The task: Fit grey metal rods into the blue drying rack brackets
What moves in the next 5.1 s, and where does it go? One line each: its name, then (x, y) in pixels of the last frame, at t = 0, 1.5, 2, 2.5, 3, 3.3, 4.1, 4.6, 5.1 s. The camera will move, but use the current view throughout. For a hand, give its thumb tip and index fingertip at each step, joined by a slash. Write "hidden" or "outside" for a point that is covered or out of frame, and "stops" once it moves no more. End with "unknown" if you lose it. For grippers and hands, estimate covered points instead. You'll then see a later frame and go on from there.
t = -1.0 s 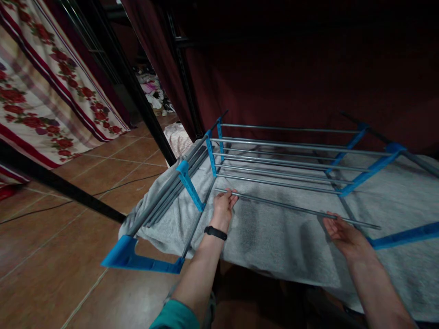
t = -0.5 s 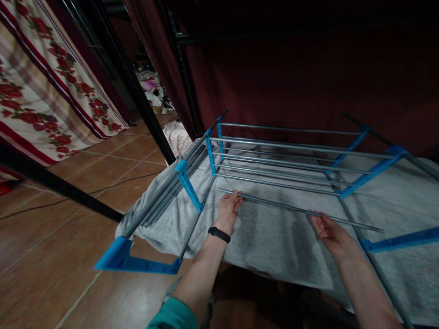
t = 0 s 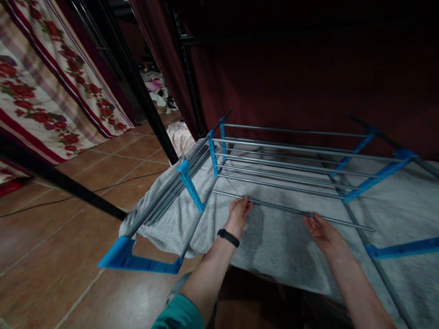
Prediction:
grey metal rod: (285, 208) (288, 214) (277, 207) (278, 206) (269, 198) (270, 197) (275, 202) stops
right hand: (313, 216)/(315, 215) (309, 218)/(310, 217) (313, 217)/(315, 215) (330, 220)/(334, 219) (333, 208)/(337, 211) (338, 209)/(341, 212) (336, 215)/(337, 213) (335, 216)/(336, 213) (335, 218)/(335, 214)

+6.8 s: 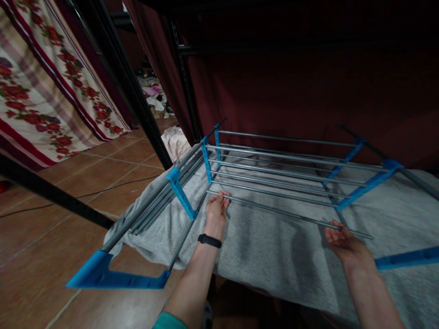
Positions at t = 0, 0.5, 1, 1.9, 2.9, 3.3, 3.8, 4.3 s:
grey metal rod: (279, 211) (277, 210) (275, 209) (276, 209) (273, 209) (274, 209) (267, 206) (267, 206)
left hand: (223, 194)/(222, 195) (225, 193)/(225, 196) (228, 195)/(227, 197) (231, 197)/(227, 199) (231, 199)/(228, 195) (232, 199)/(228, 194) (232, 200)/(230, 195) (234, 199)/(233, 196)
right hand: (338, 229)/(338, 224) (335, 229)/(335, 223) (333, 227)/(335, 223) (330, 227)/(334, 222) (327, 227)/(331, 223) stops

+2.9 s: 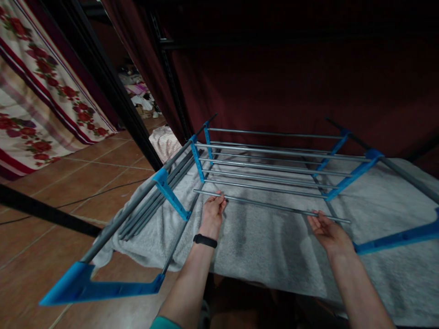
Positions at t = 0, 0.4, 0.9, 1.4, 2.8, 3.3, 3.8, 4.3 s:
grey metal rod: (265, 205) (266, 204) (260, 202) (260, 202) (230, 182) (226, 177) (233, 154) (248, 186)
left hand: (224, 197)/(220, 193) (224, 197)/(220, 193) (225, 198)/(222, 194) (227, 197)/(225, 194) (238, 185)/(233, 177) (248, 193)/(242, 183) (239, 189)/(238, 178) (225, 199)/(236, 191)
right hand: (317, 218)/(321, 214) (317, 217)/(320, 213) (314, 215)/(318, 212) (316, 215)/(319, 212) (288, 220)/(290, 217) (269, 222)/(270, 220) (282, 215)/(281, 211) (297, 212)/(298, 205)

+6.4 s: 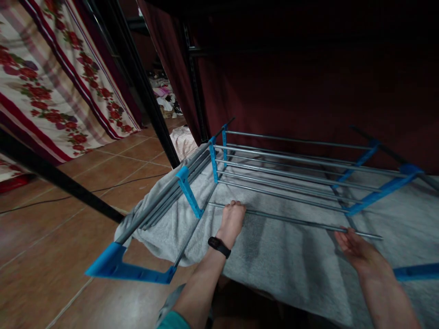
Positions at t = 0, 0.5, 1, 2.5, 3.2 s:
grey metal rod: (283, 218) (283, 216) (282, 211) (277, 206) (276, 207)
left hand: (239, 213)/(244, 214) (236, 211)/(243, 210) (227, 199)/(226, 193) (229, 198)/(229, 194) (230, 200)/(231, 195)
right hand: (346, 235)/(351, 231) (345, 235)/(351, 232) (350, 232)/(352, 230) (345, 219)/(350, 223) (362, 226)/(374, 228)

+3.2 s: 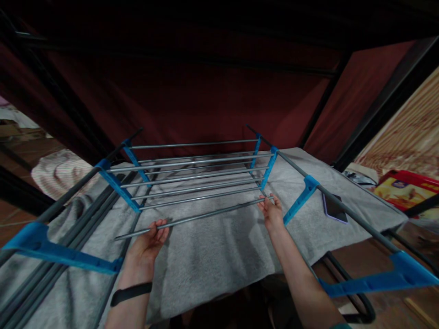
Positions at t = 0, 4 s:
left hand: (158, 228)/(156, 223) (130, 233)/(119, 228)

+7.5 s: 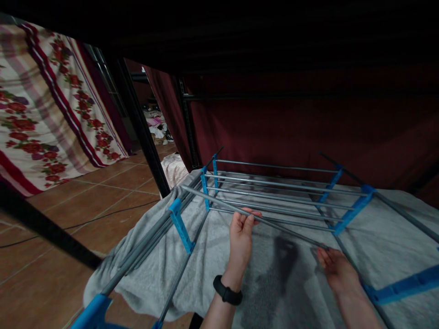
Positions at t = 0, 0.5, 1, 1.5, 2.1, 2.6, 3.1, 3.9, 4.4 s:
grey metal rod: (255, 217) (234, 190) (280, 236) (266, 242) (262, 241) (268, 242) (271, 243) (271, 242) (258, 235)
left hand: (252, 215)/(251, 212) (256, 222)/(261, 217) (270, 241)/(276, 233) (246, 241)/(256, 239) (234, 240)/(245, 238) (226, 237)/(234, 238) (218, 235)/(222, 233) (206, 225)/(203, 213) (212, 227)/(206, 222)
right hand: (326, 253)/(332, 252) (285, 253)/(285, 248) (305, 262)/(299, 246) (309, 257)/(307, 248) (328, 256)/(340, 257) (339, 258)/(359, 258) (347, 259)/(367, 261) (346, 263)/(363, 264) (338, 253)/(351, 254)

